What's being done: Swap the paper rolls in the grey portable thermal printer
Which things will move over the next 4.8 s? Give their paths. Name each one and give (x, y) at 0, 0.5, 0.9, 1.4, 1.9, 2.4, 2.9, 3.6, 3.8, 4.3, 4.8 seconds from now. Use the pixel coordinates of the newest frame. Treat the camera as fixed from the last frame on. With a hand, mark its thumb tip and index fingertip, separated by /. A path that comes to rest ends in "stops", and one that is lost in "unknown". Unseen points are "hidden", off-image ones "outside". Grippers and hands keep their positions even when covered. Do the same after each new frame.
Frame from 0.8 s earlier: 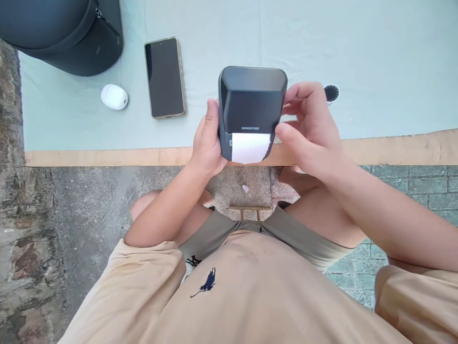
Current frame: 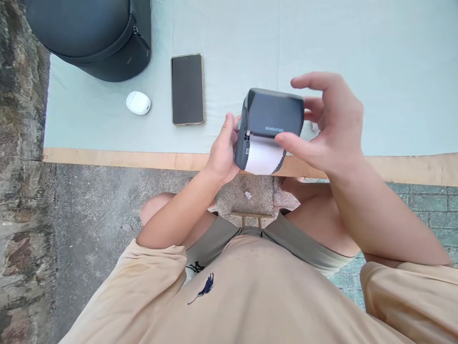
grey portable thermal printer: (268, 129) (268, 124) (266, 126) (266, 131) (260, 131) (255, 129) (255, 127) (255, 120) (256, 118) (256, 120) (261, 129)
white paper roll with narrow core: (264, 156) (268, 130) (270, 133) (272, 141) outside (405, 91) (393, 99) stops
white paper roll with wide black core: (335, 118) (335, 118) (335, 118) (335, 118) (335, 118) (335, 118) (335, 118) (335, 118) (333, 115) (349, 93) (270, 108)
left hand: (236, 107)/(261, 120) (254, 115)/(257, 117) (259, 119)/(260, 115) (259, 124)/(261, 119) (247, 116)/(249, 120) (246, 110)/(251, 118) (238, 104)/(250, 117) (234, 109)/(254, 110) (235, 106)/(257, 110) (238, 107)/(254, 113) (252, 112)/(254, 116)
right hand: (274, 132)/(285, 92) (296, 96)/(305, 101) (277, 130)/(274, 121) (280, 136)/(278, 133) (446, 47)/(419, 43) (375, 109)/(402, 91) (292, 129)/(295, 108) (313, 137)/(332, 102) (313, 128)/(327, 103) (318, 111)/(336, 58) (276, 111)/(268, 113)

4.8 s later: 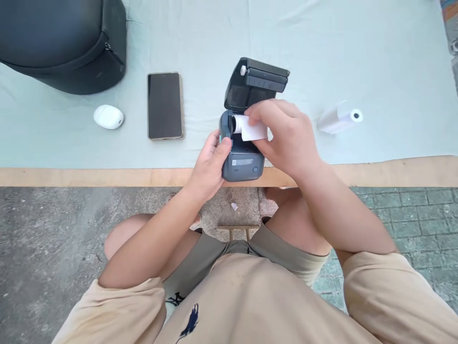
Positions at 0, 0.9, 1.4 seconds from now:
grey portable thermal printer: (243, 143) (241, 132) (247, 141)
white paper roll with wide black core: (248, 126) (241, 144) (249, 161)
left hand: (232, 128)/(236, 131) (243, 149)/(232, 131) (249, 163)/(232, 127)
right hand: (255, 127)/(248, 129) (253, 153)/(255, 133) (260, 139)/(252, 130)

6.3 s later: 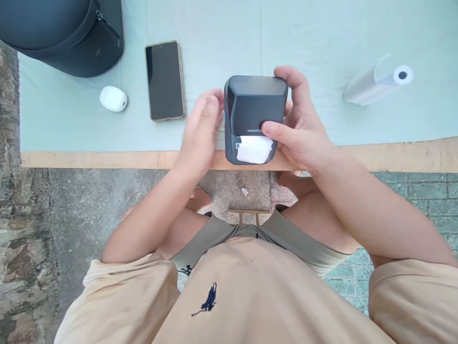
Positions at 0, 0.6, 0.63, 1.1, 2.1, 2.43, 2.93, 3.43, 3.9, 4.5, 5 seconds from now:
grey portable thermal printer: (255, 118) (251, 122) (252, 122) (252, 113) stops
white paper roll with narrow core: (378, 84) (378, 84) (378, 84) (378, 84) (378, 84) (378, 84) (378, 84) (378, 84) (414, 55) (362, 40) (278, 54)
white paper roll with wide black core: (254, 149) (241, 152) (240, 153) (250, 117) (257, 113) (343, 55) (321, 88) (311, 93) stops
left hand: (210, 86)/(233, 92) (210, 94)/(245, 109) (211, 94)/(244, 109) (233, 103)/(249, 108) (240, 110)/(249, 115) (232, 106)/(252, 108) (226, 99)/(253, 107) (225, 97)/(253, 107) (227, 99)/(253, 109) (232, 104)/(252, 107) (232, 104)/(251, 112)
right hand: (262, 133)/(268, 73) (257, 144)/(251, 83) (255, 147)/(250, 83) (294, 63)/(307, 73) (267, 132)/(259, 108) (341, 62)/(343, 64) (298, 111)/(313, 81) (358, 106)/(405, 58) (386, 83)/(417, 55) (348, 73)/(371, 32) (268, 115)/(270, 41)

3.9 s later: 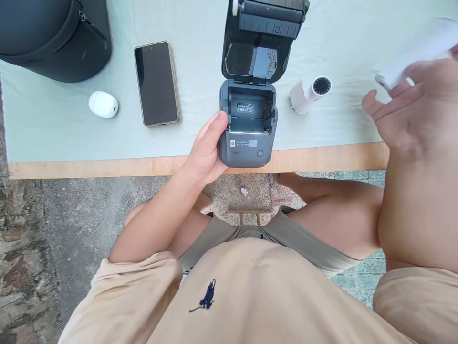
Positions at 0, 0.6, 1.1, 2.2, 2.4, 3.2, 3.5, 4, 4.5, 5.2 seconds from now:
grey portable thermal printer: (248, 113) (248, 114) (247, 115) (248, 121) (244, 113) (243, 114) (245, 118) (247, 122) stops
white paper roll with narrow core: (419, 53) (367, 41) hidden (243, 114) (232, 123) (241, 133) (240, 143) (236, 162) stops
left hand: (222, 102)/(250, 111) (228, 107)/(248, 109) (228, 107)/(248, 114) (237, 109)/(248, 115) (228, 112)/(243, 112) (242, 131)/(238, 110) (242, 134)/(238, 109) (220, 123)/(234, 104) (231, 116)/(239, 110) (207, 95)/(242, 111)
right hand: (384, 79)/(415, 50) (346, 71)/(368, 28) (266, 119)/(266, 41) (262, 116)/(266, 118) (247, 133)/(255, 139) (267, 79)/outside (258, 120)/(252, 109) (255, 139)/(255, 76) (255, 145)/(258, 80) (258, 153)/(259, 77)

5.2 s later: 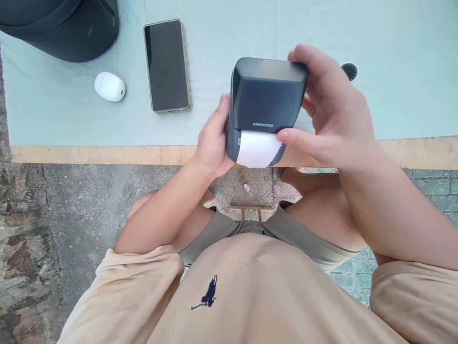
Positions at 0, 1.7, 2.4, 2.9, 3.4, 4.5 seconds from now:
grey portable thermal printer: (265, 110) (269, 101) (269, 102) (268, 101) (269, 101) (263, 98)
white paper roll with narrow core: (258, 149) hidden (393, 63) stops
white paper roll with wide black core: (348, 72) (348, 72) (348, 72) (345, 69) hidden (259, 103)
left hand: (225, 76)/(260, 97) (253, 96)/(265, 100) (250, 95)/(269, 98) (254, 93)/(269, 99) (253, 93)/(269, 98) (258, 111)/(256, 101)

